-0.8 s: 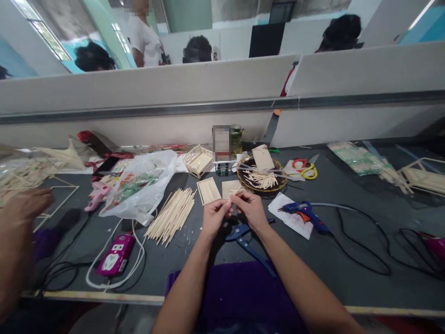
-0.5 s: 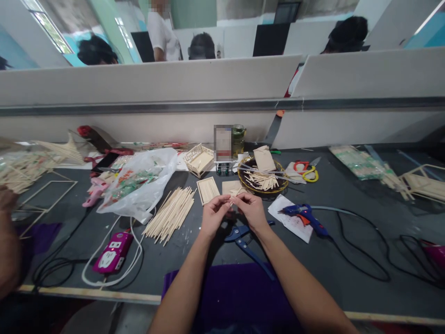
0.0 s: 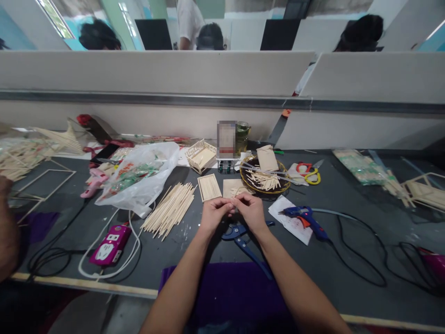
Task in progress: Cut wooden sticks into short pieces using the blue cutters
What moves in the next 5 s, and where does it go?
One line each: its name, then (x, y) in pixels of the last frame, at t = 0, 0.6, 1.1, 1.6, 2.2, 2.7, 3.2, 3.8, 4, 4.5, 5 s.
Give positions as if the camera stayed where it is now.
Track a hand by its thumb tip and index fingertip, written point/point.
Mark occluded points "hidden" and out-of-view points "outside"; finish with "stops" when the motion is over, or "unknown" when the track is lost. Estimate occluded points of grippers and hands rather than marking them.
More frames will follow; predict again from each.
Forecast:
blue cutters: (239, 239) (239, 239) (239, 239) (239, 239) (239, 239) (239, 239) (239, 239) (241, 235) (242, 235) (266, 198) (250, 212)
thin wooden stick: (233, 201) (235, 203) (234, 205) (233, 206) (233, 205) (236, 202) (234, 201) (233, 199) (228, 197) (226, 191) (220, 194)
left hand: (236, 204)/(234, 203) (237, 209)/(237, 203) (235, 211)/(236, 196) (235, 210)/(234, 190) (233, 211)/(234, 192) (236, 206)/(239, 205) (237, 207)/(234, 204) (236, 208)/(233, 204) (232, 206)/(230, 202) (231, 199)/(228, 197) (223, 195)/(221, 195)
right hand: (232, 198)/(233, 203) (237, 204)/(235, 208) (236, 208)/(233, 209) (236, 208)/(235, 210) (237, 209)/(235, 212) (237, 203)/(238, 207) (244, 242)/(247, 213) (253, 253)/(247, 223) (253, 250)/(251, 231) (254, 218)/(257, 200) (244, 224)/(247, 203)

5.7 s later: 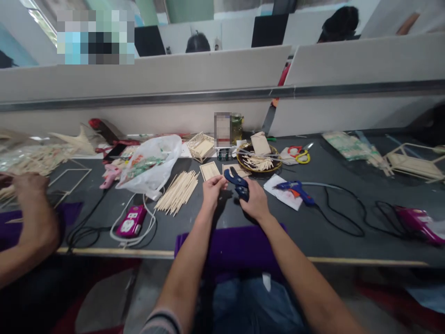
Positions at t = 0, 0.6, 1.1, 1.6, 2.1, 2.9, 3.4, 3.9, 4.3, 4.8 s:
blue cutters: (240, 186) (240, 192) (236, 195) (235, 197) (236, 197) (243, 190) (238, 187) (234, 188) (229, 190) (229, 190)
thin wooden stick: (223, 178) (222, 188) (224, 191) (224, 191) (224, 192) (227, 187) (232, 191) hidden hidden hidden
left hand: (228, 177)/(226, 178) (225, 191)/(223, 189) (226, 194)/(227, 195) (221, 195)/(225, 199) (220, 196)/(226, 200) (231, 193)/(231, 192) (235, 194)/(234, 194) (235, 196)/(235, 198) (232, 200)/(232, 203) (231, 200)/(230, 202)
right hand: (242, 196)/(242, 177) (244, 205)/(245, 184) (242, 208)/(241, 187) (241, 207)/(240, 188) (242, 208)/(238, 189) (245, 201)/(244, 184) (236, 191)/(236, 184) (238, 195)/(235, 188) (234, 197)/(232, 191) (233, 199)/(231, 192)

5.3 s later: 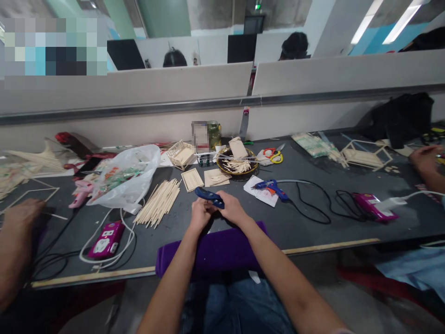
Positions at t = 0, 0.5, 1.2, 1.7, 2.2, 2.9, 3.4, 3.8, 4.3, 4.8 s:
blue cutters: (212, 198) (214, 198) (215, 199) (219, 198) (217, 198) (218, 196) (215, 199) (216, 198) (229, 191) (231, 195)
right hand: (217, 206)/(214, 198) (217, 207)/(214, 201) (218, 206)/(216, 200) (221, 206)/(218, 199) (220, 206)/(216, 199) (219, 204)/(217, 198) (218, 207)/(213, 198) (215, 205)/(214, 198) (223, 198)/(224, 191) (227, 201)/(227, 194)

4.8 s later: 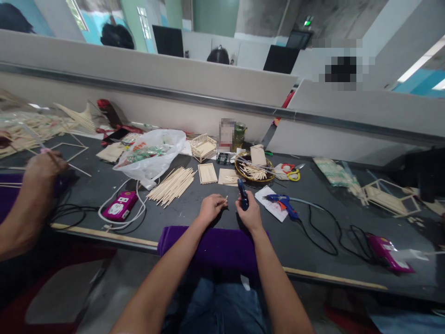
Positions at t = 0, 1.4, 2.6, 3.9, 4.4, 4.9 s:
blue cutters: (243, 197) (241, 195) (245, 193) (229, 199) stops
thin wooden stick: (226, 199) (227, 198) (233, 196) (218, 188) (222, 188) (222, 189)
left hand: (226, 203)/(228, 205) (229, 206)/(228, 210) (231, 200)/(230, 201) (218, 190)/(220, 192) (219, 192)/(221, 195) (219, 193)/(221, 198)
right hand: (238, 202)/(240, 195) (230, 201)/(233, 200) (232, 196)/(235, 195) (233, 208)/(234, 195) stops

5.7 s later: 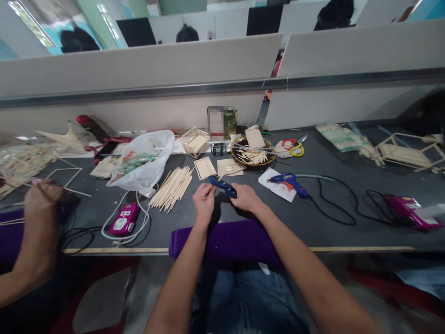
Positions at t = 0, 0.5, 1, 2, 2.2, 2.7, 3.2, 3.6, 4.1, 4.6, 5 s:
blue cutters: (225, 187) (223, 187) (222, 187) (221, 186) (222, 187) (222, 187) (221, 186) (222, 187) (222, 187) (226, 183) (233, 194)
thin wooden stick: (213, 185) (211, 187) (210, 186) (210, 186) (210, 186) (211, 186) (210, 187) (210, 187) (211, 186) (213, 185) (204, 195)
left hand: (216, 186)/(219, 190) (213, 187)/(216, 188) (213, 186)/(216, 188) (212, 186)/(216, 188) (212, 186)/(216, 188) (212, 187)/(215, 189) (211, 187)/(215, 188) (212, 187)/(215, 188) (211, 187)/(215, 190) (210, 191)/(211, 192) (227, 197)/(234, 190)

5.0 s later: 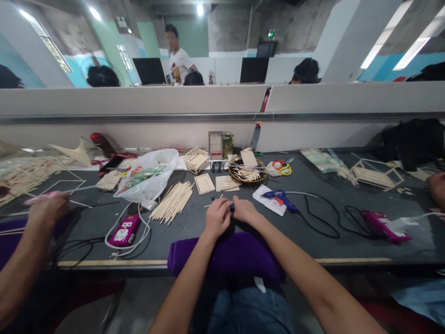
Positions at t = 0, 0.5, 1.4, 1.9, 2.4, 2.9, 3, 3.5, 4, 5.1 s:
blue cutters: (232, 207) (225, 207) (230, 209) (242, 197) (238, 208) (236, 211) stops
thin wooden stick: (209, 206) (209, 206) (209, 206) (201, 197) (195, 196) (193, 206) (194, 204) (218, 192) (218, 195) (214, 193)
left hand: (226, 208)/(233, 202) (233, 209)/(240, 203) (234, 209)/(239, 207) (200, 200)/(200, 199) (193, 197)/(195, 196) (190, 207)/(192, 210) (194, 205)/(195, 208) (221, 194)/(220, 194) stops
right hand: (229, 210)/(233, 204) (233, 211)/(236, 208) (237, 207)/(240, 207) (256, 196)/(258, 203) (251, 210)/(253, 214) (221, 203)/(219, 207) (220, 203)/(218, 206) (222, 192)/(222, 194) (223, 190)/(222, 193) (224, 210)/(227, 215)

